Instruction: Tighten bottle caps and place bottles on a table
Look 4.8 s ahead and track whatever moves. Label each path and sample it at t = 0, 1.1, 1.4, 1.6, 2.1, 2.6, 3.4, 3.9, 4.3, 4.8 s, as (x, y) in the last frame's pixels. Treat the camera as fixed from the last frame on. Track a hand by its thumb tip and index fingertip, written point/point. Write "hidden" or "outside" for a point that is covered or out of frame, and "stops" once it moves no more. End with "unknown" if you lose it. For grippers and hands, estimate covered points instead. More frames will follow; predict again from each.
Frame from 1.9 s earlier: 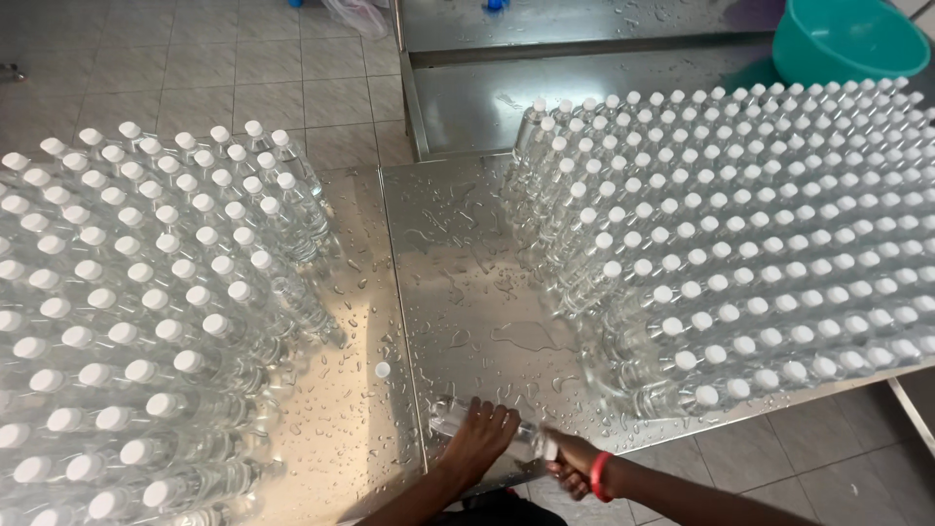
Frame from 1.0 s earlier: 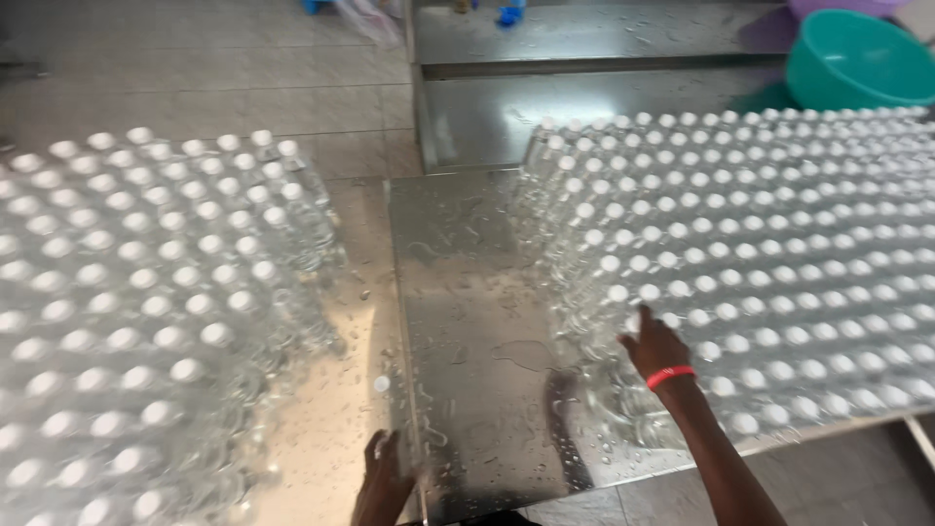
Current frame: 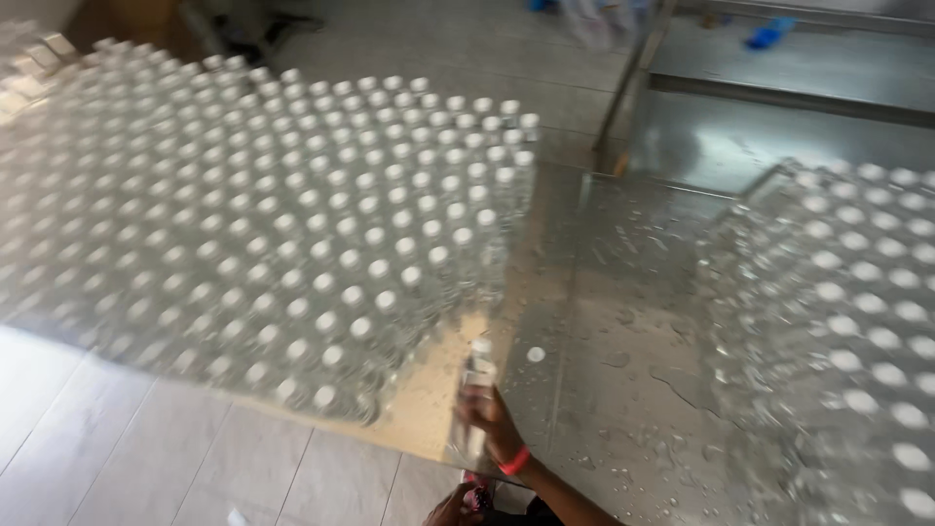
clear water bottle with white cap: (473, 397) (615, 375) (586, 370) (594, 394) (581, 415) (609, 442) (646, 428) (799, 454) (803, 441) (803, 441)
left hand: (494, 521)/(487, 482) (648, 408)/(611, 364) (612, 396)/(567, 341) (604, 431)/(599, 381) (577, 452)/(584, 411) (592, 475)/(603, 434) (640, 452)/(675, 431) (622, 445)/(622, 403) (515, 466)/(507, 426) (433, 498)/(412, 472)
right hand: (460, 415)/(464, 380) (587, 423)/(618, 376) (642, 395)/(642, 359) (629, 404)/(622, 371) (605, 442)/(620, 406) (627, 442)/(643, 447) (695, 462)/(693, 462) (813, 451)/(836, 449) (630, 410)/(633, 393) (443, 315)/(444, 285)

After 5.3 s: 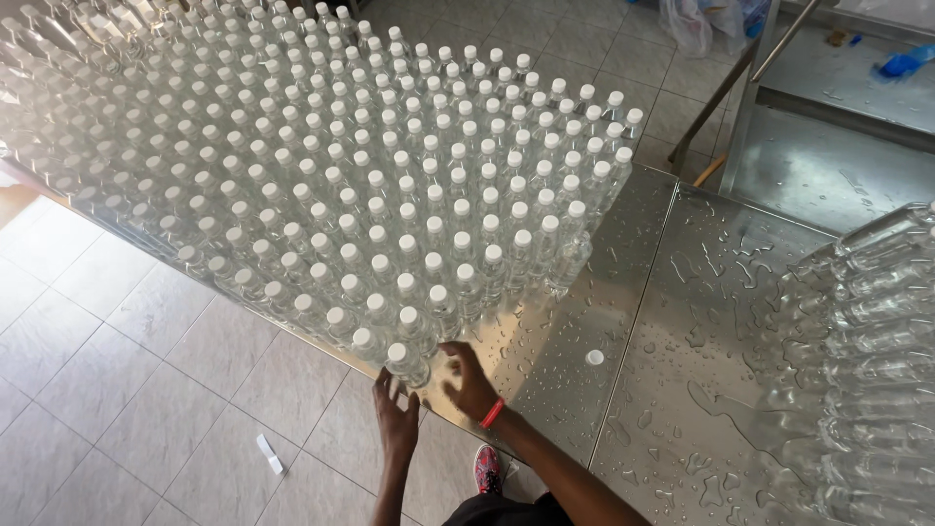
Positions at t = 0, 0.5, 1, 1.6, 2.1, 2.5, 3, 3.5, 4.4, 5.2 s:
clear water bottle with white cap: (447, 359) (502, 392) (676, 435) (647, 408) (640, 434) (645, 447) (660, 469) (689, 508) outside outside
left hand: (414, 400)/(386, 371) (440, 433)/(438, 419) (535, 419)/(538, 403) (675, 444)/(646, 392) (636, 469)/(641, 433) (636, 484)/(643, 456) (648, 503)/(647, 469) (657, 523)/(672, 503) (631, 475)/(655, 439) (467, 488)/(448, 448)
right hand: (441, 385)/(437, 349) (484, 421)/(496, 383) (664, 433)/(655, 432) (647, 452)/(667, 412) (670, 452)/(683, 439) (671, 464)/(689, 457) (699, 467)/(701, 470) (733, 505)/outside outside (423, 369)/(446, 327)

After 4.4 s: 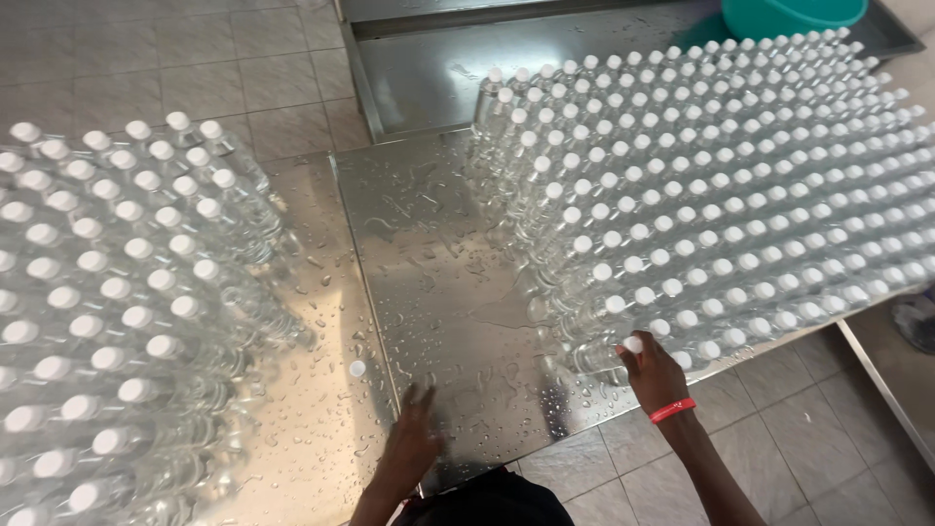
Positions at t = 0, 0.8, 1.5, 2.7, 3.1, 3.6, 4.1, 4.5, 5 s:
clear water bottle with white cap: hidden (144, 506) (299, 492) (462, 371) (424, 400) (412, 436) (414, 469) (433, 494) (473, 430)
left hand: (444, 445)/(441, 399) outside outside (461, 429)/(431, 399) (468, 409)/(433, 375) (450, 458)/(421, 414) (441, 502)/(431, 448) outside/(455, 469) (483, 465)/(478, 422)
right hand: (619, 356)/(633, 348) outside/(150, 508) (297, 521)/(303, 455) (445, 406)/(460, 349) (427, 462)/(440, 375) (447, 429)/(420, 413) (448, 472)/(437, 440) (461, 508)/(467, 447) (489, 407)/(501, 398)

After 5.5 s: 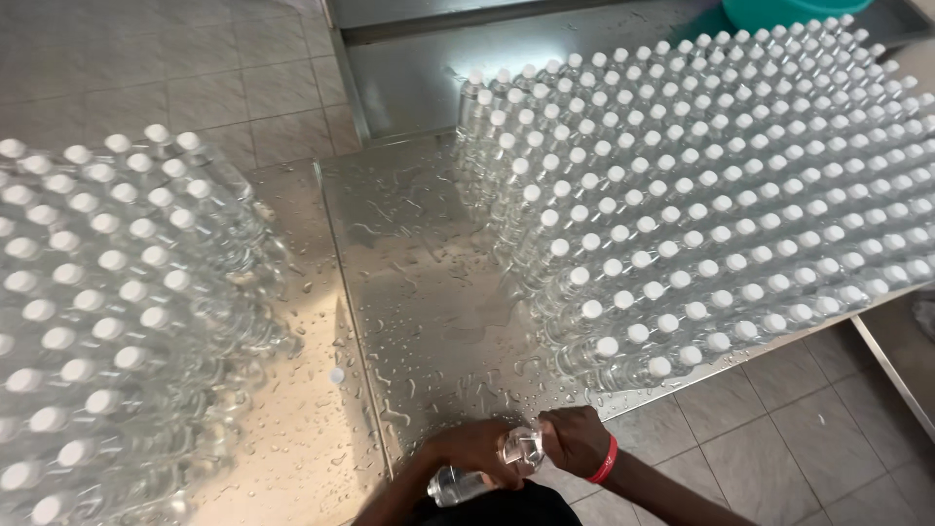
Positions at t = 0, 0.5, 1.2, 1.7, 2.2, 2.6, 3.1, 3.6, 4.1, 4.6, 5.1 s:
clear water bottle with white cap: (497, 460) (563, 418) (596, 390) stops
clear water bottle with white cap: hidden hidden hidden (123, 505) (148, 499) (394, 420) (437, 390) (413, 370) (427, 390) (396, 383) (335, 403)
left hand: (517, 494)/(528, 466) (587, 449)/(582, 413) (408, 476)/(397, 455) outside outside outside (335, 500)/(346, 476) (384, 431)/(384, 405) (376, 472)/(379, 454) (410, 431)/(370, 374) (368, 434)/(335, 384)
right hand: (547, 432)/(558, 448) (593, 434)/(603, 425) (594, 414)/(652, 390) (289, 493)/(287, 467) (115, 525)/(147, 463) (380, 428)/(394, 402) (428, 394)/(438, 374) (395, 410)/(425, 350) (415, 395)/(421, 382) (380, 429)/(412, 367) (371, 427)/(353, 376)

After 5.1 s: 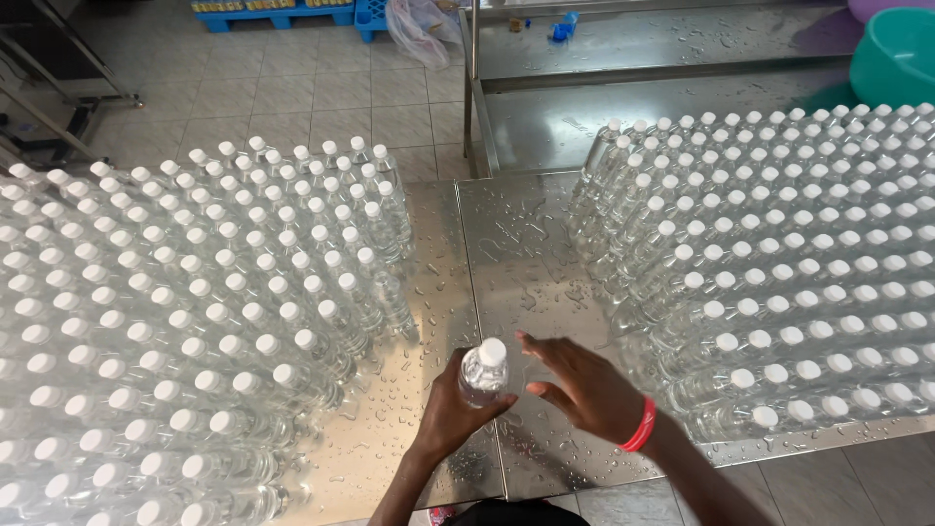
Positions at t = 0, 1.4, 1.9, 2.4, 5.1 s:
clear water bottle with white cap: (484, 378) (501, 458) (500, 469) (499, 471) (582, 159)
left hand: (516, 408)/(486, 362) (503, 501)/(504, 451) (504, 509)/(499, 471) (515, 510)/(519, 470) (458, 423)/(441, 407)
right hand: (530, 397)/(521, 349) (522, 479)/(545, 461) (522, 460)/(545, 473) (554, 450)/(568, 488) (503, 199)/(494, 192)

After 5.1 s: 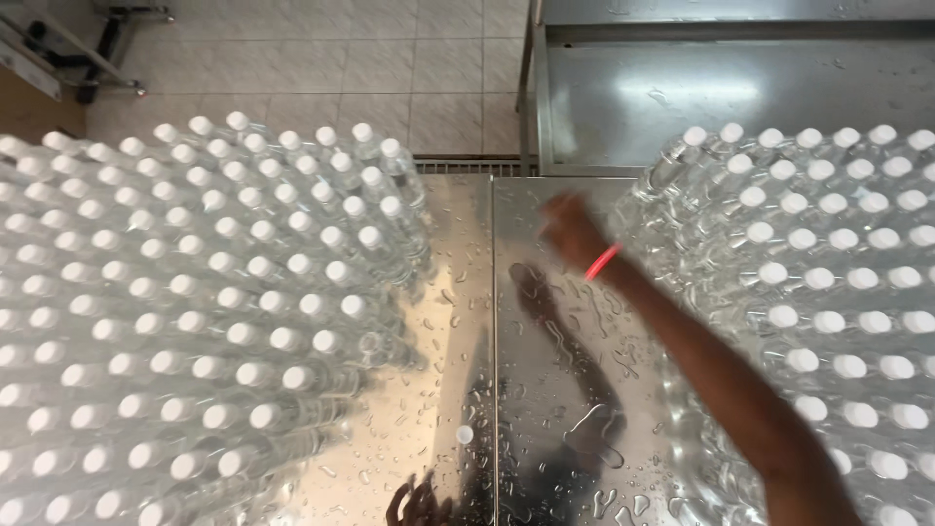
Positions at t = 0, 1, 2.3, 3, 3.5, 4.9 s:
clear water bottle with white cap: hidden (266, 480) (531, 498) outside outside (517, 507)
left hand: (450, 497)/(430, 483) outside outside/(505, 484) outside outside outside/(544, 499)
right hand: (542, 232)/(532, 219) (233, 488)/(283, 445) outside/(538, 487) outside outside (576, 521)/outside

